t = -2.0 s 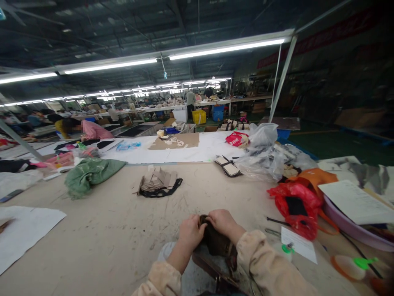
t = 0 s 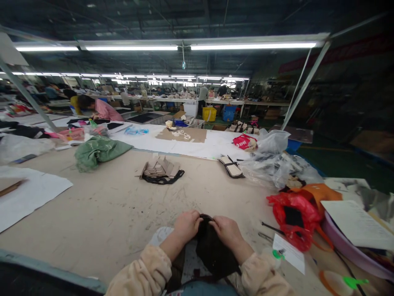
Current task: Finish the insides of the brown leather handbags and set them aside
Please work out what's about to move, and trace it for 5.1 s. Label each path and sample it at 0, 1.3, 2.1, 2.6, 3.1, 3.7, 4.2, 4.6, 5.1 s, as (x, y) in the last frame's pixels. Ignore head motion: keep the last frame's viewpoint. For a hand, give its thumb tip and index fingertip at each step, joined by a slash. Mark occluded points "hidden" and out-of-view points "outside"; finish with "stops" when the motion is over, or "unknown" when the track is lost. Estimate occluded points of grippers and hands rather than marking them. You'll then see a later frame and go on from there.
left hand: (201, 218)/(199, 221) (199, 224)/(199, 209) (194, 220)/(200, 215) (198, 217)/(199, 218) (197, 219)/(201, 218) (196, 214)/(196, 217) (198, 212)/(197, 214) stops
right hand: (212, 222)/(213, 224) (209, 214)/(210, 219) (208, 214)/(209, 218) (209, 214)/(210, 218) (210, 214)/(211, 218) (210, 213)/(211, 218) (210, 214)/(212, 218) (210, 216)/(206, 209) (205, 212)/(203, 212)

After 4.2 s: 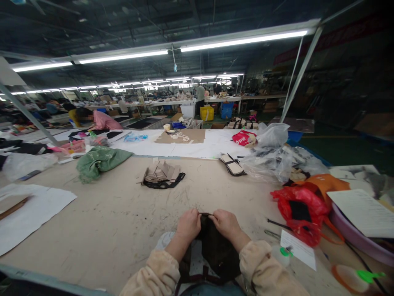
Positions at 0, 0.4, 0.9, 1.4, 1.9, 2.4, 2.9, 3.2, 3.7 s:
brown leather handbag: (215, 248) (215, 248) (213, 247) (214, 246) (213, 246) (212, 244) (211, 243) (209, 243) (205, 236)
left hand: (199, 215)/(198, 218) (198, 214)/(198, 217) (198, 214)/(198, 217) (197, 213)/(197, 216) (197, 214)/(198, 217) (193, 218)/(192, 214) (194, 212)/(196, 211) (193, 211)/(194, 210) (189, 209)/(189, 212)
right hand: (211, 216)/(214, 220) (211, 218)/(208, 212) (207, 214)/(205, 215) (206, 212)/(206, 215) (206, 214)/(204, 214) (209, 211)/(209, 215) (210, 212)/(210, 216) (210, 212)/(210, 216) (206, 209)/(206, 213)

